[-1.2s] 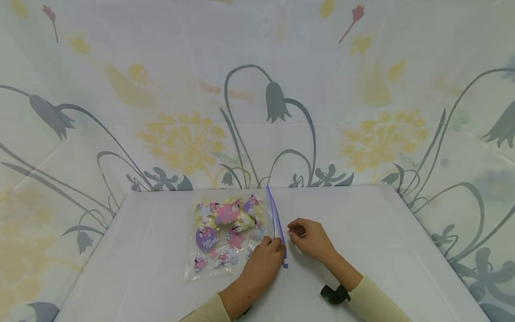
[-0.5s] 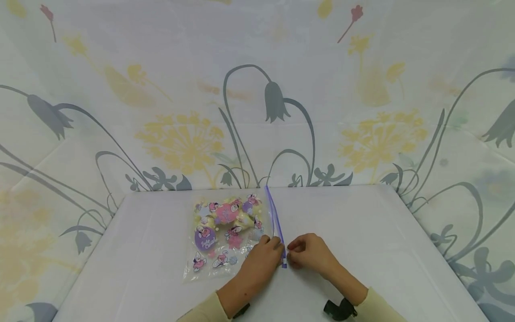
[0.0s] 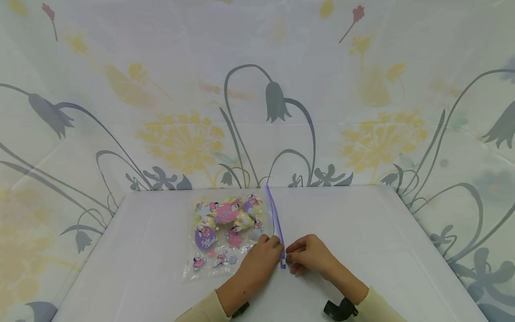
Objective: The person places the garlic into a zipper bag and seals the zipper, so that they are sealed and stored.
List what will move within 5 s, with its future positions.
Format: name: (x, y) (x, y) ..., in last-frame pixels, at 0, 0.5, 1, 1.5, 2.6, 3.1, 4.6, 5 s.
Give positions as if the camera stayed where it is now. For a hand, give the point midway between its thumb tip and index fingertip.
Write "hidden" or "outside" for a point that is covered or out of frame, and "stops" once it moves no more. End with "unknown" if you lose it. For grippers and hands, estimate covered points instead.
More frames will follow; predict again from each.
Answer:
left hand: (281, 251) (280, 249) (281, 247) (278, 276) (280, 283) (289, 286) (280, 257) (277, 255)
right hand: (289, 254) (285, 253) (285, 256) (284, 256) (281, 262) (280, 259) stops

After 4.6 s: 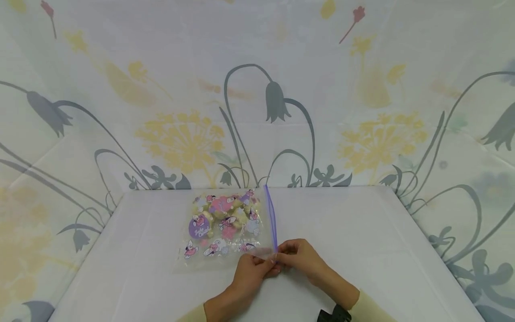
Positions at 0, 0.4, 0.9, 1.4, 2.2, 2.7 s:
clear cartoon-printed zipper bag with garlic: (225, 226) (226, 226) (227, 228) (228, 227) (233, 224) (242, 222)
left hand: (279, 257) (276, 255) (279, 260) (280, 262) (282, 260) (291, 259)
right hand: (276, 254) (278, 258) (279, 252) (279, 235) (280, 203) (286, 191)

